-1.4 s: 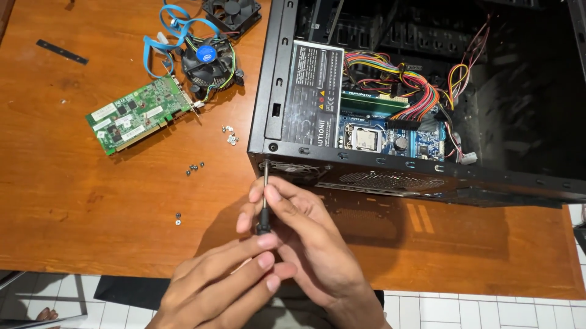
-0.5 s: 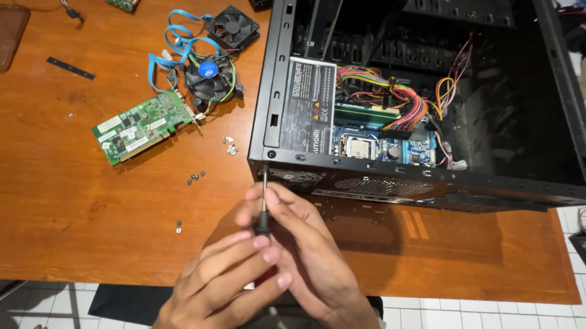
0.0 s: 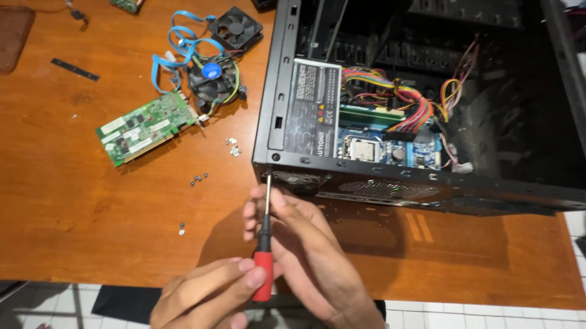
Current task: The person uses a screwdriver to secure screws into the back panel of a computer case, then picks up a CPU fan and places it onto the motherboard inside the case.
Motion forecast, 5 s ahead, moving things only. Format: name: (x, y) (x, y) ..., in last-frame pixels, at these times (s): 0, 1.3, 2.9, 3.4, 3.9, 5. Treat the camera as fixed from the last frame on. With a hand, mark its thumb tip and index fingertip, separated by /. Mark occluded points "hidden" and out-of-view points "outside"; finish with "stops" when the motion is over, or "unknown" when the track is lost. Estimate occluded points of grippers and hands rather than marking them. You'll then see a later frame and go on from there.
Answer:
red and black screwdriver: (265, 239) (264, 237) (126, 173) (215, 259) (340, 242) (324, 257)
small silver screw: (181, 232) (181, 232) (181, 232) (181, 232) (181, 232) (240, 227)
left hand: (246, 305)/(256, 272) (245, 298)/(253, 278) (117, 185)/(89, 202) (202, 252)/(193, 264) (185, 205)/(160, 204) (238, 240)/(221, 235)
right hand: (276, 200)/(253, 200) (267, 193)/(260, 202) (304, 262)/(294, 265) (296, 295)/(282, 246) (331, 247)/(337, 253) (312, 257)/(316, 270)

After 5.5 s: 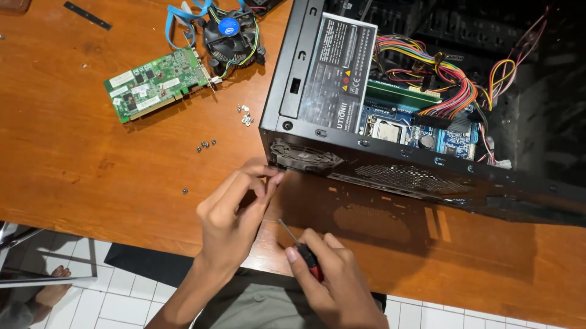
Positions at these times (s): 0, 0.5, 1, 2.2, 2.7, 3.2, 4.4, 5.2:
red and black screwdriver: (304, 252) (298, 261) (297, 257) (298, 217) (290, 207) (279, 210) (272, 213) (268, 211)
small silver screw: (282, 172) (280, 168) (280, 164) stops
left hand: (273, 183)/(260, 203) (275, 176)/(258, 200) (273, 169)/(244, 204) (270, 165)/(237, 204) (269, 165)/(246, 195) (267, 173)/(258, 181) (261, 177)/(235, 202) (272, 233)/(238, 200)
right hand: (290, 251)/(302, 268) (284, 261)/(301, 276) (285, 257)/(303, 273) (293, 224)/(290, 228) (285, 212)/(289, 233) (273, 202)/(293, 239) (271, 198)/(264, 197) (265, 189)/(268, 194)

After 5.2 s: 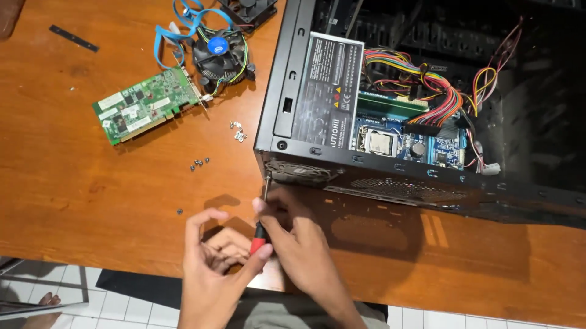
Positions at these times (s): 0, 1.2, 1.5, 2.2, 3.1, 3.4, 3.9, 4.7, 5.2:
left hand: (266, 251)/(230, 219) (273, 254)/(248, 199) (267, 256)/(254, 197) (268, 255)/(245, 213) (262, 248)/(232, 241) (261, 245)/(238, 244) (257, 248)/(218, 247) (253, 256)/(240, 246) (259, 255)/(249, 244)
right hand: (257, 206)/(261, 210) (256, 205)/(267, 217) (264, 195)/(262, 217) (262, 199)/(259, 222) (262, 200)/(254, 220) (261, 200)/(255, 226) (263, 200)/(256, 221) (264, 203)/(256, 223) (270, 200)/(259, 220)

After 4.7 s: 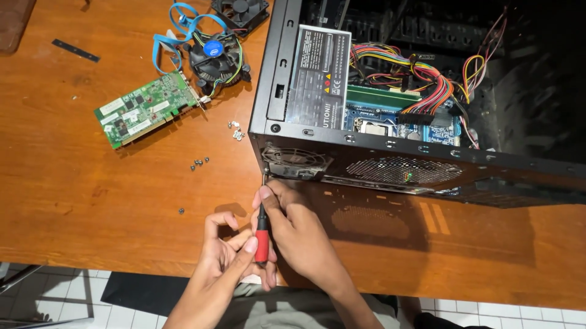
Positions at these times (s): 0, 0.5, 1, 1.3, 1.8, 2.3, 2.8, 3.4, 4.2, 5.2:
red and black screwdriver: (263, 219) (268, 220) (263, 221) (261, 219) (292, 258) (360, 256) (340, 248) (357, 227) (338, 219) (331, 201)
small dark screw: (181, 210) (181, 210) (181, 210) (181, 210) (181, 210) (184, 208) (268, 217) (316, 206) (311, 192) (314, 179)
left hand: (253, 242)/(240, 233) (260, 240)/(249, 231) (259, 238)/(228, 240) (258, 238)/(224, 242) (183, 232)/(140, 223) (186, 219)/(160, 207) (265, 232)/(240, 214) (314, 216)/(278, 205) (306, 204)/(278, 199) (307, 215)/(288, 202)
right hand: (263, 190)/(255, 210) (268, 187)/(258, 208) (263, 184)/(254, 205) (261, 180)/(252, 205) (277, 221)/(275, 250) (344, 245)/(331, 264) (327, 237)/(315, 258) (325, 221)/(329, 204) (319, 213)/(334, 221) (318, 190)/(329, 200)

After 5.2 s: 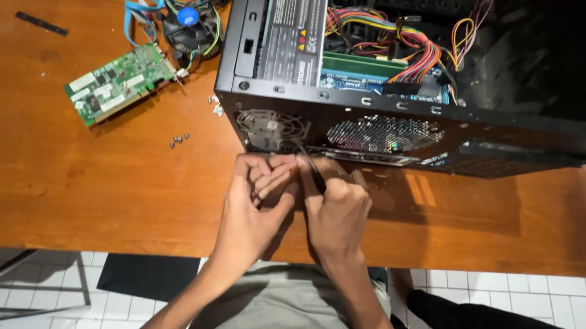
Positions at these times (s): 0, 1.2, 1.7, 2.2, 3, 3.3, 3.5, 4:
red and black screwdriver: (317, 178) (320, 178) (319, 180) (318, 180) (321, 179) (324, 183) (308, 200) (312, 196)
left hand: (290, 192)/(270, 179) (293, 195)/(269, 190) (291, 196)/(267, 195) (292, 196)/(268, 198) (289, 191)/(265, 189) (287, 190)/(264, 191) stops
right hand: (302, 167)/(315, 178) (302, 169)/(310, 166) (300, 167)/(316, 182) (301, 168)/(311, 176) (297, 169)/(308, 164) (299, 176)/(310, 179) (306, 199)/(304, 227) (308, 198)/(321, 223)

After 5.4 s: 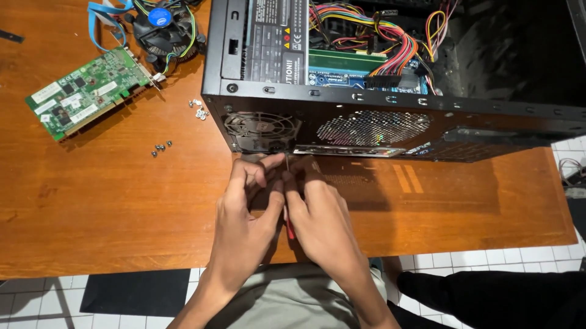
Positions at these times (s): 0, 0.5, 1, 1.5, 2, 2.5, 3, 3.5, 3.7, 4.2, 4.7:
left hand: (277, 190)/(265, 190) (290, 234)/(274, 220) (301, 238)/(277, 213) (291, 235)/(274, 211) (302, 235)/(273, 203) (295, 236)/(268, 200) (293, 237)/(275, 197) (292, 231)/(271, 190) (294, 230)/(266, 192) (288, 228)/(268, 191) (293, 223)/(271, 221)
right hand: (291, 184)/(297, 200) (290, 164)/(293, 178) (283, 161)/(289, 180) (287, 159)/(281, 178) (289, 174)/(288, 185) (287, 170)/(291, 180) (290, 167)/(288, 190) (288, 173)/(286, 191) (283, 173)/(295, 193) (288, 172)/(292, 192) (287, 167)/(294, 192)

